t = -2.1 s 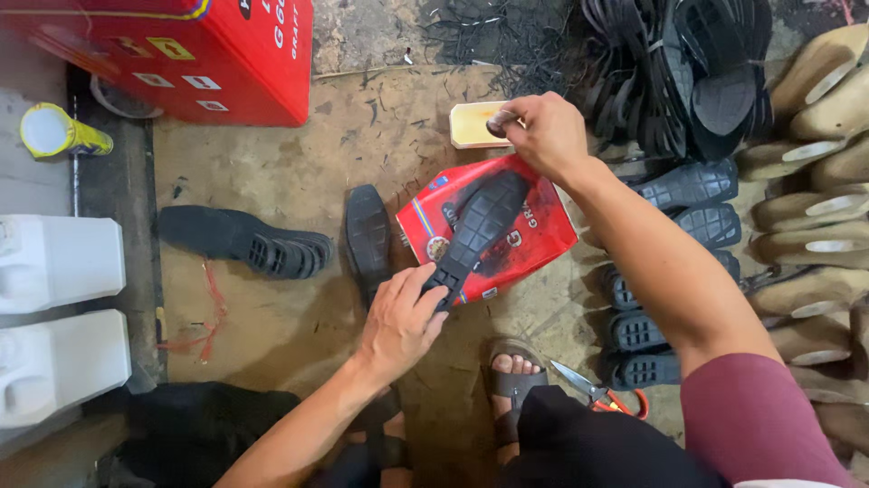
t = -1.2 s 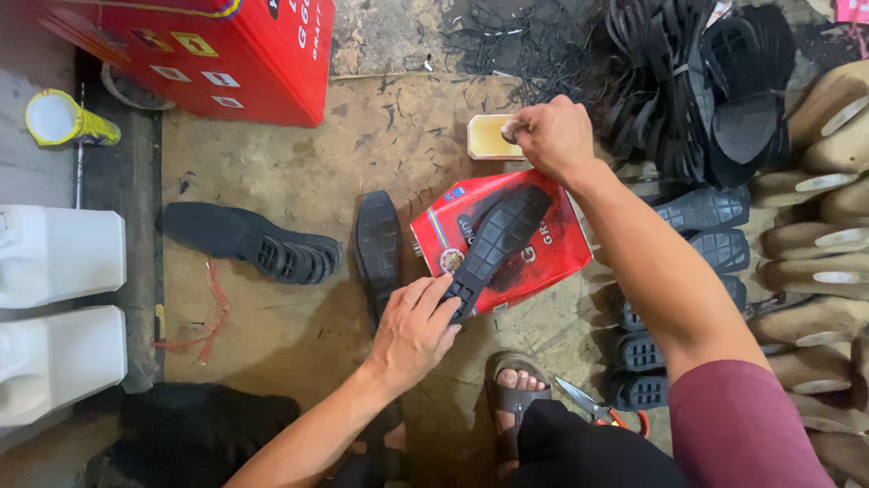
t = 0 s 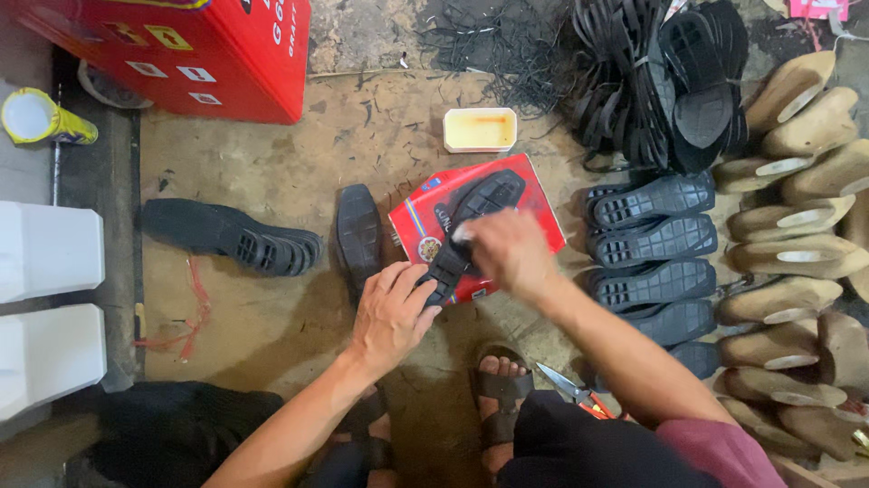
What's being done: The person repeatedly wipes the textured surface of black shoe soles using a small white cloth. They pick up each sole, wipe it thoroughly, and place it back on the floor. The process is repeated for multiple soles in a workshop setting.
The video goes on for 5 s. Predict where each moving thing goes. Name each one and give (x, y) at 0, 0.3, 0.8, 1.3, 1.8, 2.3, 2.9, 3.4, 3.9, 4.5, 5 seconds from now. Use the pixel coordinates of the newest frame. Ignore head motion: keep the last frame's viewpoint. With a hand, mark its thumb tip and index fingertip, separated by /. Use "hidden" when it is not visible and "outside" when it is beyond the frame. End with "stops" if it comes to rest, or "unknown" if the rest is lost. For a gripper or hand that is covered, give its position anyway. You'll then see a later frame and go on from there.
small white cloth: (463, 235) (443, 243) (515, 176) (522, 186) (476, 240) (424, 281) (442, 310) (450, 298) (454, 280) (484, 180) (474, 256)
left hand: (434, 314)/(432, 283) (435, 314)/(433, 283) (432, 313)/(430, 282) (432, 312)/(430, 282) (423, 307)/(418, 276) (413, 296)/(411, 270) stops
right hand: (483, 240)/(476, 227) (467, 237)/(457, 230) (521, 185)/(518, 174) (528, 199)/(525, 185) (488, 252)/(476, 239) (444, 296)/(429, 278) (478, 320)/(443, 307) (465, 313)/(443, 296) (481, 285)/(467, 272) (491, 187)/(484, 181) (487, 260)/(480, 247)

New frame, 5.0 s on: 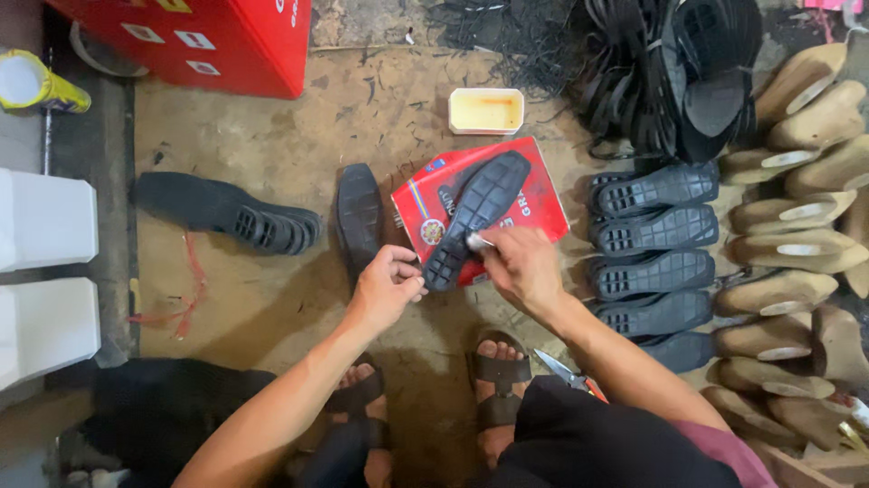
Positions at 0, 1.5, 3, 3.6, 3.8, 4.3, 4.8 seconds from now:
small white cloth: (479, 241) (692, 248) (524, 181) (516, 172) (521, 123) (495, 106) (502, 102)
black shoe sole: (474, 216) (655, 245) (662, 227) stops
black shoe sole: (358, 222) (363, 238) (476, 245) (474, 243) (484, 229) (483, 221) (482, 220)
left hand: (418, 279)/(413, 259) (382, 306)/(366, 271) (434, 310)/(436, 277) (435, 306)/(436, 278) (436, 297)/(437, 270) (437, 291)/(438, 263) (433, 293)/(435, 263)
right hand: (491, 246)/(486, 232) (649, 256)/(707, 250) (526, 190)/(525, 180) (519, 186)/(517, 175) (524, 124)/(523, 123) (496, 107)/(494, 107) (500, 99)/(497, 99)

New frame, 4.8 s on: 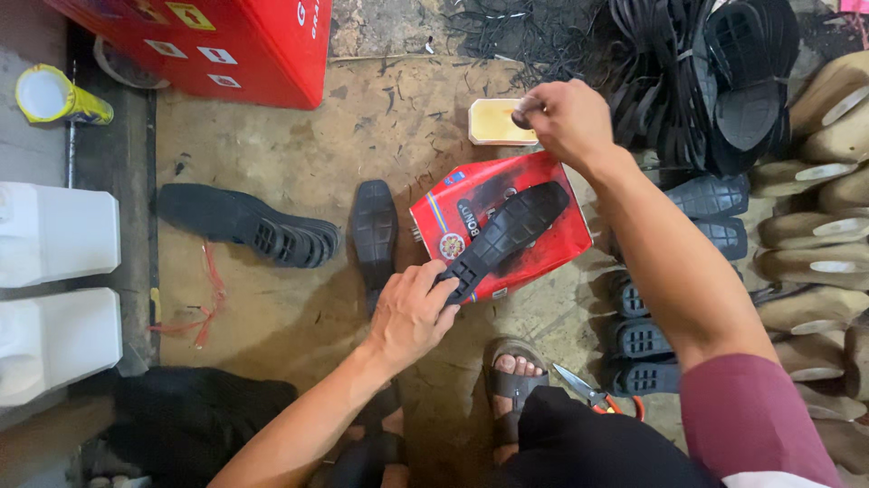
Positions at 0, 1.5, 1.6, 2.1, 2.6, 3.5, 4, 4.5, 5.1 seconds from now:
small white cloth: (524, 114) (557, 192) (562, 197) (564, 199) (497, 271) (448, 304) (459, 305) (466, 258) (566, 190)
left hand: (451, 312)/(454, 282) (454, 315)/(456, 287) (455, 314)/(455, 286) (454, 314)/(454, 286) (454, 314)/(456, 285) (422, 282)/(422, 257) (431, 286)/(427, 259) (432, 291)/(432, 266) (432, 294)/(433, 273)
right hand: (522, 112)/(519, 111) (563, 207)/(560, 194) (569, 207)/(568, 195) (569, 214)/(563, 203) (506, 275)/(506, 263) (473, 318)/(444, 303) (488, 313)/(469, 295) (490, 267)/(477, 250) (566, 204)/(564, 193)

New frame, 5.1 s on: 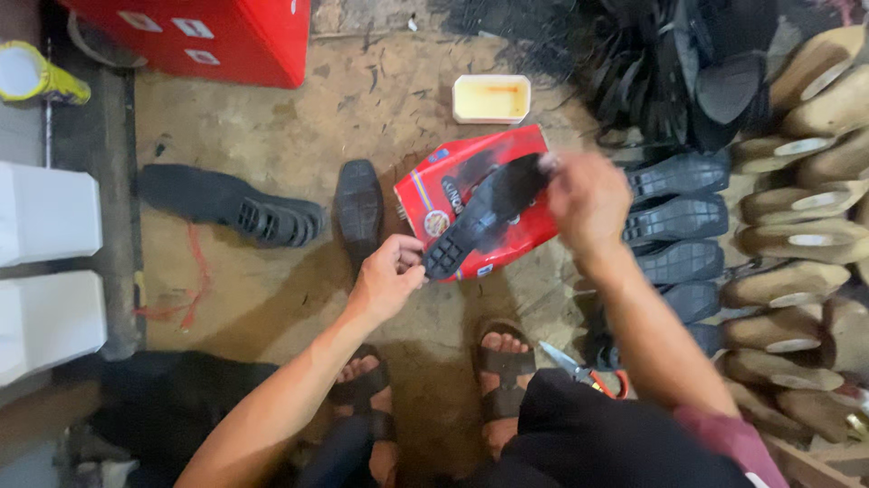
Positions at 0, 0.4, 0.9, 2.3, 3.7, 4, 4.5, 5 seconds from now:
small white cloth: (549, 163) (540, 223) (581, 174) (694, 274) (493, 164) (499, 215) (497, 194) (459, 212)
black shoe sole: (483, 214) (485, 223) (487, 231) (655, 279) (665, 266) stops
black shoe sole: (360, 213) (360, 213) (360, 213) (362, 240) (467, 226) (476, 216) (477, 214) (490, 192)
left hand: (419, 271)/(419, 251) (425, 285)/(427, 259) (428, 296)/(429, 270) (381, 312)/(364, 272) (439, 297)/(437, 262) (438, 294)/(437, 261) (442, 291)/(441, 258) (433, 275)/(423, 239)
right hand: (549, 177)/(547, 165) (538, 231)/(551, 195) (579, 185)/(594, 158) (644, 292)/(699, 284) (507, 182)/(502, 166) (513, 227)/(510, 208) (506, 204)/(504, 185) (474, 227)/(465, 207)

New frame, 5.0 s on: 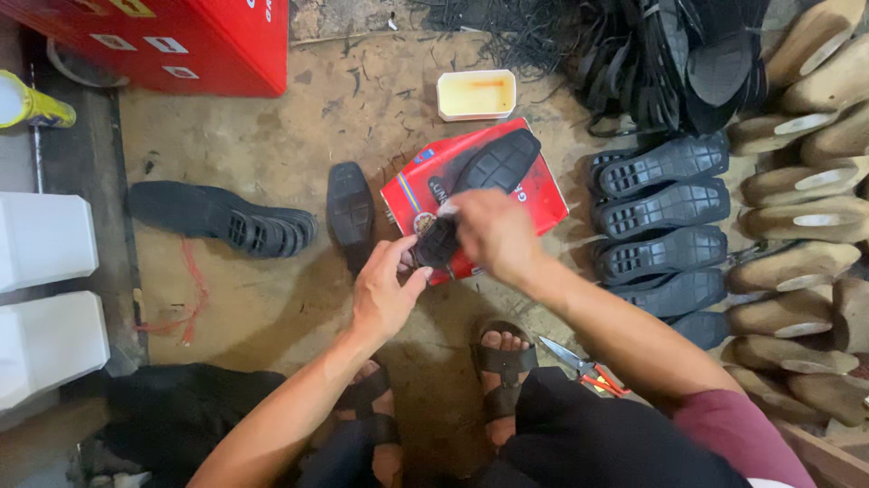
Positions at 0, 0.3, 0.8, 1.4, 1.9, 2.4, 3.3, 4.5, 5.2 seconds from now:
small white cloth: (448, 209) (426, 260) (447, 258) (447, 241) (476, 159) (476, 170) (552, 197) (700, 321) (709, 264)
black shoe sole: (479, 186) (476, 189) (471, 193) (471, 189) (459, 200) (461, 199) (477, 203) (728, 340) (594, 266)
black shoe sole: (350, 216) (350, 216) (350, 216) (350, 216) (350, 216) (350, 216) (350, 216) (345, 235) (406, 189)
left hand: (427, 274)/(414, 238) (408, 269)/(407, 234) (416, 254)/(406, 231) (414, 255)/(408, 232) (414, 257)/(408, 233) (415, 260)/(410, 235) (427, 267)/(420, 234) (380, 305)/(354, 265) (404, 288)/(389, 252)
right hand: (465, 223)/(454, 203) (450, 281)/(427, 262) (484, 277)/(452, 267) (476, 247)/(451, 227) (489, 176)/(477, 155) (499, 173)/(489, 170) (548, 206)/(556, 178) (657, 332)/(716, 322) (671, 278)/(715, 255)

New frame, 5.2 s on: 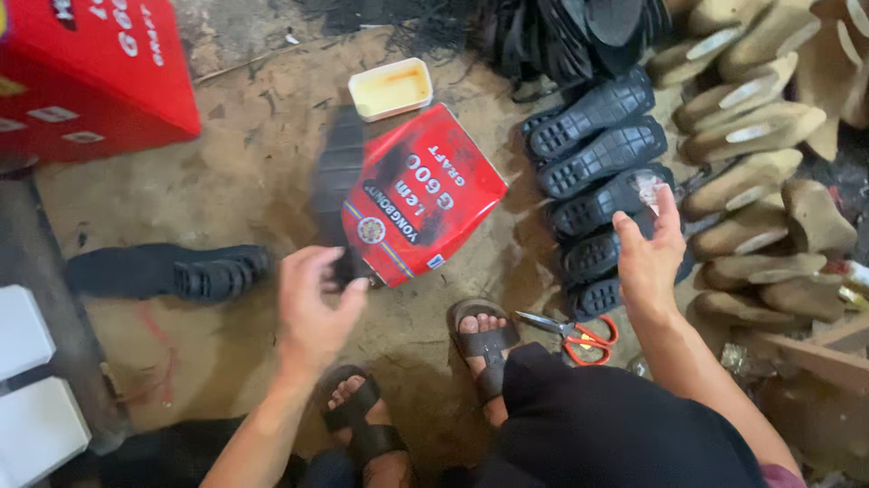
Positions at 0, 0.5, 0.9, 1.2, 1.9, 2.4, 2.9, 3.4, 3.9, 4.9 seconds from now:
small white cloth: (650, 191) (455, 151) (415, 91) (397, 73) (394, 64) (443, 143) (403, 169) (436, 118) (454, 157) (387, 274)
black shoe sole: (339, 190) (412, 212) (412, 202) (418, 189) (413, 190) (416, 192) (411, 194) (419, 192) stops
left hand: (358, 288)/(334, 256) (390, 293)/(381, 253) (391, 291)/(381, 248) (391, 285)/(397, 238) (386, 284)/(377, 243) (401, 276)/(397, 243) (400, 274)/(397, 241) (399, 274)/(397, 241) (400, 279)/(395, 244) (374, 261)/(368, 243)
right hand: (618, 215)/(655, 182) (462, 157)/(460, 130) (427, 97)/(416, 92) (398, 72)/(394, 73) (399, 65)/(395, 63) (448, 154)/(440, 146) (421, 175)/(407, 163) (452, 132)/(443, 121) (455, 171)/(447, 162) (418, 273)/(386, 271)

